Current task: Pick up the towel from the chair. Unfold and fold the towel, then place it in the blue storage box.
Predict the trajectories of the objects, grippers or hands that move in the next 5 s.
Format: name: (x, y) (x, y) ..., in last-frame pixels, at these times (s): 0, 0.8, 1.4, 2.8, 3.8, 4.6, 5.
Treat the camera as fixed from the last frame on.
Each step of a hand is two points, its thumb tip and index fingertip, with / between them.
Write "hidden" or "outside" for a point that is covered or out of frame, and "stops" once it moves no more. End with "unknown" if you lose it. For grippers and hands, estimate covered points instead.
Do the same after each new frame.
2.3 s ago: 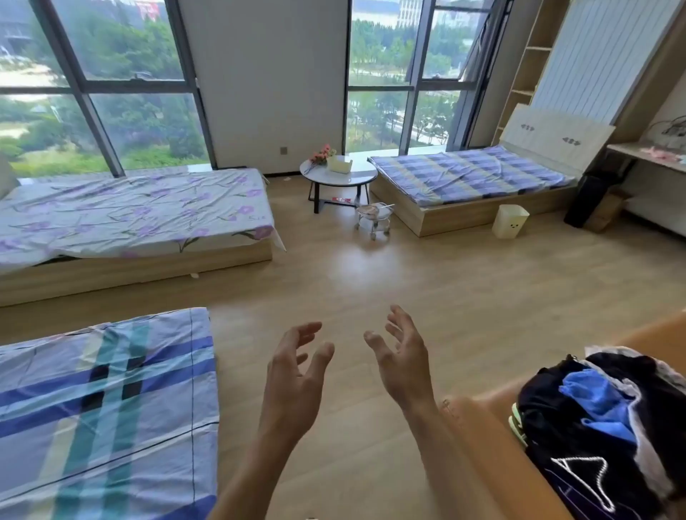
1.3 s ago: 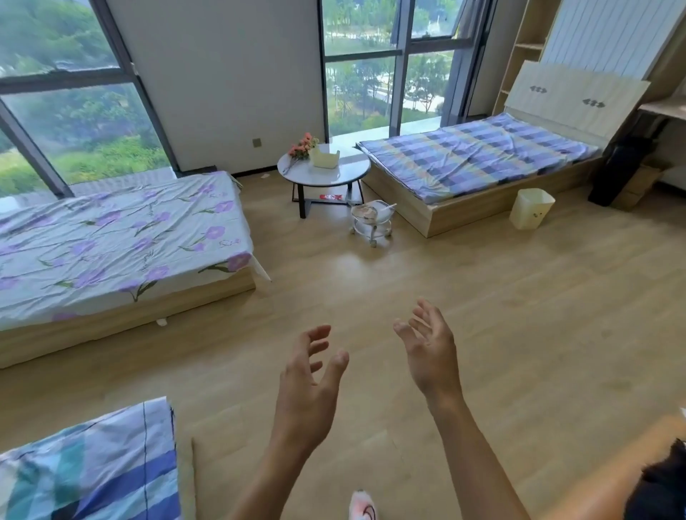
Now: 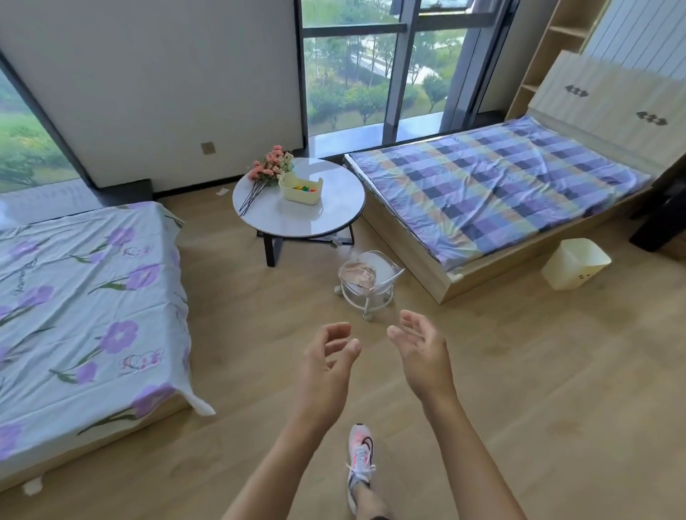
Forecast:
beige towel: (357, 276) (357, 276) (357, 276) (399, 238) (626, 180) outside outside
left hand: (354, 340)/(354, 327) (362, 193)/(362, 193) (357, 222)/(357, 224) (407, 202)/(413, 211) (668, 125)/(665, 138) outside outside
right hand: (390, 326)/(399, 310) (377, 214)/(378, 212) (364, 243)/(367, 244) (412, 207)/(411, 201) outside outside outside

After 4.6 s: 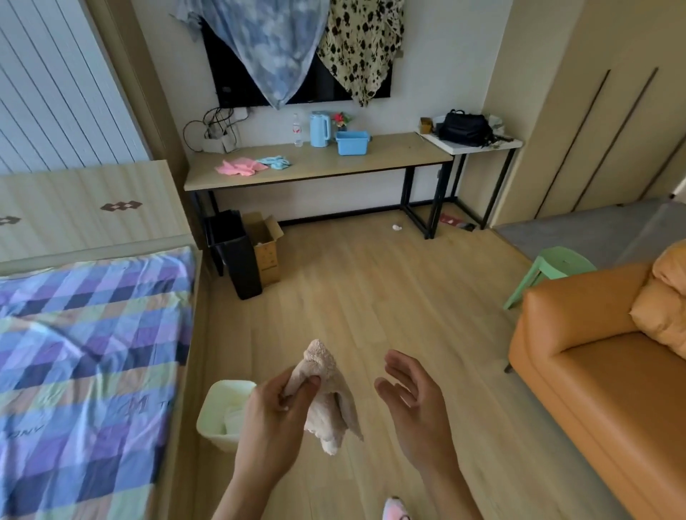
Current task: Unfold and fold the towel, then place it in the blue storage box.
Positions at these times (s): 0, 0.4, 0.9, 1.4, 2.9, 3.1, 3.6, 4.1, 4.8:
beige towel: (324, 397) (334, 274) (336, 199) (330, 159) (276, 157) (272, 164) (258, 169) (257, 168) (297, 132)
left hand: (317, 376)/(306, 408) (335, 241)/(339, 252) (337, 161)/(338, 173) (329, 129)/(333, 132) (270, 137)/(274, 136) (263, 138)/(266, 140) (278, 152)/(275, 151) (274, 152)/(274, 153) (293, 103)/(291, 107)
right hand: (377, 380)/(384, 353) (374, 241)/(377, 226) (362, 172)/(365, 161) (348, 128)/(350, 122) (297, 125)/(297, 125) (299, 128)/(299, 129) (302, 133)/(303, 135) (300, 134)/(301, 136) (295, 111)/(297, 110)

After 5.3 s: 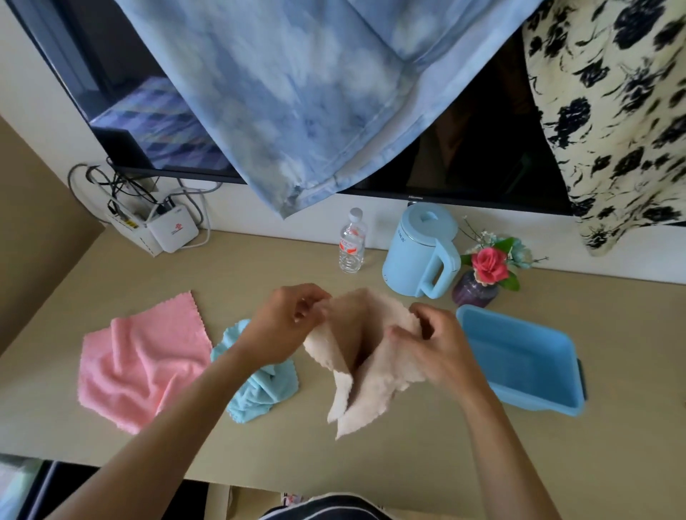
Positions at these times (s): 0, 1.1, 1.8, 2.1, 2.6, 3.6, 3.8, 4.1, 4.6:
beige towel: (362, 354) (366, 424) (359, 417) (359, 414) (377, 409) (370, 407) (370, 403) stops
left hand: (324, 307)/(331, 306) (320, 419)/(314, 416) (318, 378)/(326, 361) (340, 431)/(350, 427) (347, 417)/(366, 397) (356, 430)/(349, 434) (354, 401)/(338, 415) (346, 391)/(340, 391) (360, 428)/(371, 385)
right hand: (389, 329)/(417, 338) (420, 456)/(424, 453) (421, 414)/(419, 394) (400, 440)/(394, 415) (390, 473)/(388, 444) (381, 439)/(382, 421) (384, 406)/(389, 397) (386, 391)/(393, 379) (376, 420)/(383, 401)

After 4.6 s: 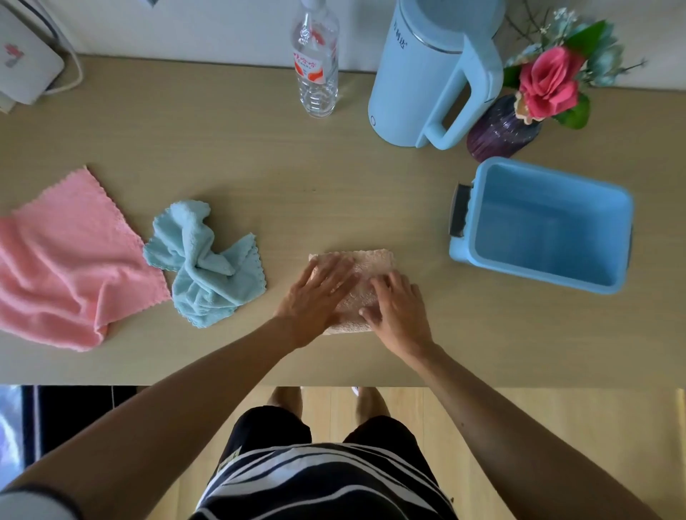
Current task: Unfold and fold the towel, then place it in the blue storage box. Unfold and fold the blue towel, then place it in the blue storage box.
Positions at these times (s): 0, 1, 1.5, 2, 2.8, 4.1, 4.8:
beige towel: (355, 289) (362, 328) (415, 273) (569, 231) (528, 238) (526, 232) (526, 232)
left hand: (346, 318)/(356, 272) (344, 322)/(342, 321) (397, 261)/(403, 233) (529, 236)/(555, 190) (508, 258)/(518, 213) (433, 240)/(418, 212) (234, 291)/(207, 264)
right hand: (363, 309)/(372, 288) (375, 340)/(414, 311) (445, 308)/(479, 286) (595, 266)/(592, 216) (565, 246)/(558, 228) (454, 229)/(490, 173) (260, 298)/(279, 231)

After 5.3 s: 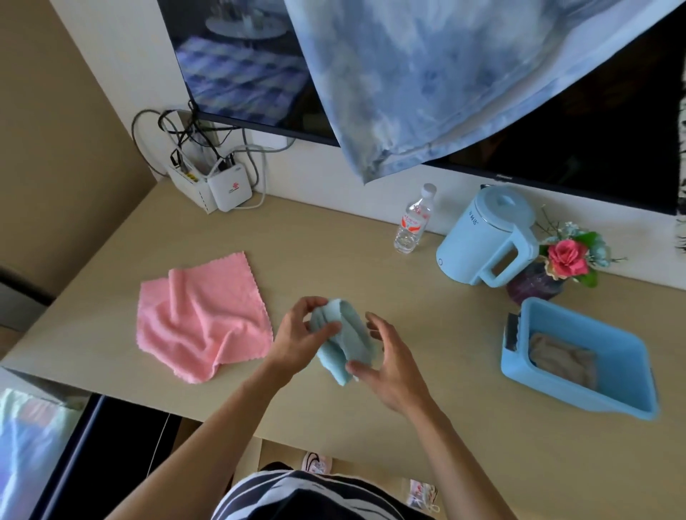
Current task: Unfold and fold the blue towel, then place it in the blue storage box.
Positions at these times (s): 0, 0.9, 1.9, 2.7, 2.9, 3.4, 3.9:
light blue towel: (343, 339) (371, 331) (398, 300) (374, 360) (366, 394) (366, 388) (365, 385)
left hand: (340, 323)/(329, 306) (365, 289)/(367, 307) (340, 268)/(353, 267) (309, 373)/(313, 369) (316, 368)/(318, 368) (322, 339)/(324, 338) (320, 344)/(322, 323)
right hand: (347, 364)/(366, 314) (404, 299)/(417, 257) (466, 263)/(456, 268) (427, 414)/(424, 413) (426, 407)/(426, 404) (429, 370)/(429, 370) (434, 373)/(445, 365)

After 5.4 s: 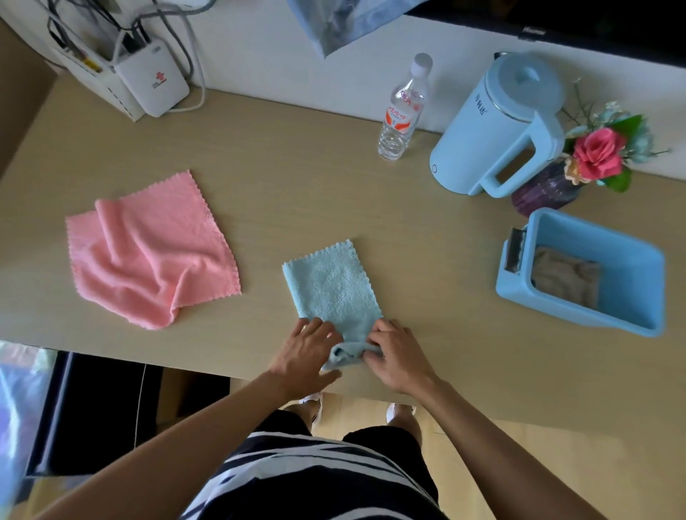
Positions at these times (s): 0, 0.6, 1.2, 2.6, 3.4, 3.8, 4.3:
light blue towel: (336, 303) (332, 300) (330, 294) (407, 279) (631, 245) (587, 275) (568, 284)
left hand: (340, 375)/(338, 345) (317, 304)/(298, 315) (323, 316)/(326, 281) (407, 283)/(401, 257) (611, 257)/(611, 217) (570, 294)/(567, 251) (552, 301)/(553, 259)
right hand: (364, 351)/(370, 355) (356, 296)/(369, 301) (343, 295)/(349, 279) (421, 296)/(440, 283) (647, 272)/(655, 241) (619, 295)/(613, 269) (600, 296)/(592, 276)

